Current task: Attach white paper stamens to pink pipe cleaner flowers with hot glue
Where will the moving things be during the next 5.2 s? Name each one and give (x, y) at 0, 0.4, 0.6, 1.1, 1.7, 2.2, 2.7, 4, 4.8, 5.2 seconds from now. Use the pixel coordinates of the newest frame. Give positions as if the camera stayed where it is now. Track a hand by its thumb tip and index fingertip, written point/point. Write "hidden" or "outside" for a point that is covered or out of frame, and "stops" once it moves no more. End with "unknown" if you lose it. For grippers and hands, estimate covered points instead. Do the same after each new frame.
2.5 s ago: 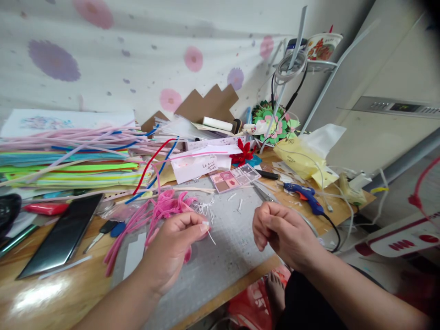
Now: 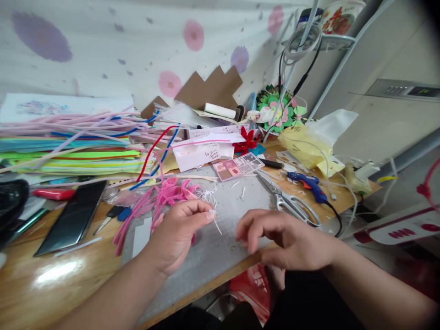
white paper stamen: (216, 223) (221, 234) (219, 236) (220, 235) (219, 227) (219, 221) (218, 226) (224, 229) stops
left hand: (215, 212)/(214, 217) (222, 223)/(221, 228) (220, 224)/(219, 230) (219, 223)/(214, 233) (213, 220)/(221, 226) (216, 220)/(221, 220) (216, 217)/(216, 222) (221, 226)/(226, 228) (223, 227)/(224, 232) (221, 223)/(220, 231)
right hand: (257, 256)/(253, 251) (230, 223)/(225, 223) (221, 222)/(221, 224) (218, 224)/(222, 224) (221, 217)/(219, 217) (219, 215)/(220, 218) (233, 229)/(223, 234) (229, 225)/(231, 231) (226, 224)/(225, 227) (226, 221)/(224, 228)

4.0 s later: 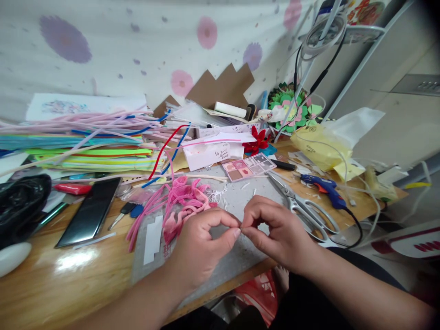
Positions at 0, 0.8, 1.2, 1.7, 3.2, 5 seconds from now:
white paper stamen: (240, 232) (240, 231) (238, 230) (234, 236) (228, 226) hidden
left hand: (236, 228)/(242, 231) (238, 229)/(241, 236) (236, 225)/(235, 234) (233, 224)/(231, 235) (231, 213)/(230, 217) (226, 208)/(227, 210)
right hand: (245, 228)/(248, 235) (242, 227)/(242, 231) (242, 224)/(240, 231) (241, 226)/(237, 232) (234, 238)/(231, 229) unknown

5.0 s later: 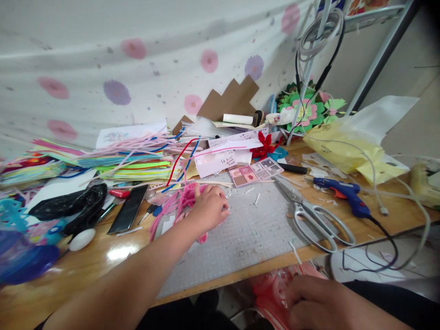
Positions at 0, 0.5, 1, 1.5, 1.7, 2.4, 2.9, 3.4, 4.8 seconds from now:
left hand: (227, 212)/(228, 213) (221, 198)/(223, 202) outside (224, 285)/(235, 258) (245, 300)/(251, 256) (258, 284)/(262, 255) (228, 225)/(234, 218) (244, 248)/(254, 238) (219, 193)/(223, 192)

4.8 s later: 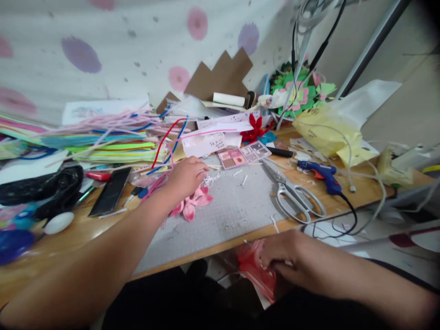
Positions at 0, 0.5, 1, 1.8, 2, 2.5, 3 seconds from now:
white paper stamen: hidden hidden hidden (251, 242) (233, 248) (196, 262) (208, 318)
left hand: (206, 175)/(211, 175) (208, 186)/(211, 187) (216, 183)/(220, 188) (250, 238)/(246, 245) (235, 242)/(228, 249) (199, 257)/(196, 254) (200, 313)/(217, 329)
right hand: (279, 267)/(273, 282) (249, 246)/(254, 252) (287, 224)/(284, 232) (251, 244)/(256, 239) (230, 251)/(241, 250) (198, 261)/(205, 252) (243, 299)/(237, 294)

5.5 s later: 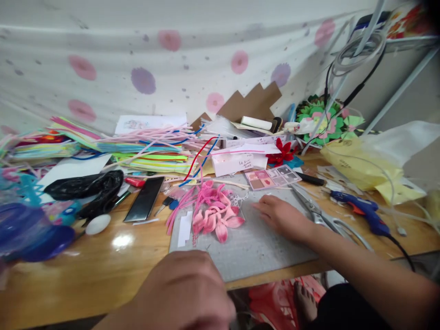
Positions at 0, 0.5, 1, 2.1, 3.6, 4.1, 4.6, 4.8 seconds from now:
right hand: (261, 215)/(252, 210) (291, 202)/(283, 201) (271, 233)/(252, 221) (284, 206)/(273, 204) (267, 214)/(258, 212) (270, 218)/(262, 217) (271, 212)/(261, 211) (259, 209)/(249, 211)

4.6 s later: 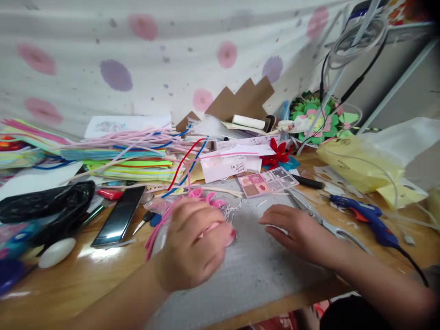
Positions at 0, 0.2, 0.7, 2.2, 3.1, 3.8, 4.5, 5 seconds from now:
left hand: (218, 234)/(230, 230) (227, 238)/(232, 219) (207, 242)/(215, 240) (220, 237)/(220, 241) (232, 258)/(235, 244) (227, 252)/(235, 251) (219, 255)/(229, 249) (123, 250)/(131, 247)
right hand: (268, 229)/(257, 228) (254, 224)/(242, 226) (234, 218)/(226, 219) (235, 212)/(237, 216) (280, 213)/(273, 212) (274, 204)/(272, 209) (257, 216)/(253, 221) (280, 242)/(272, 241)

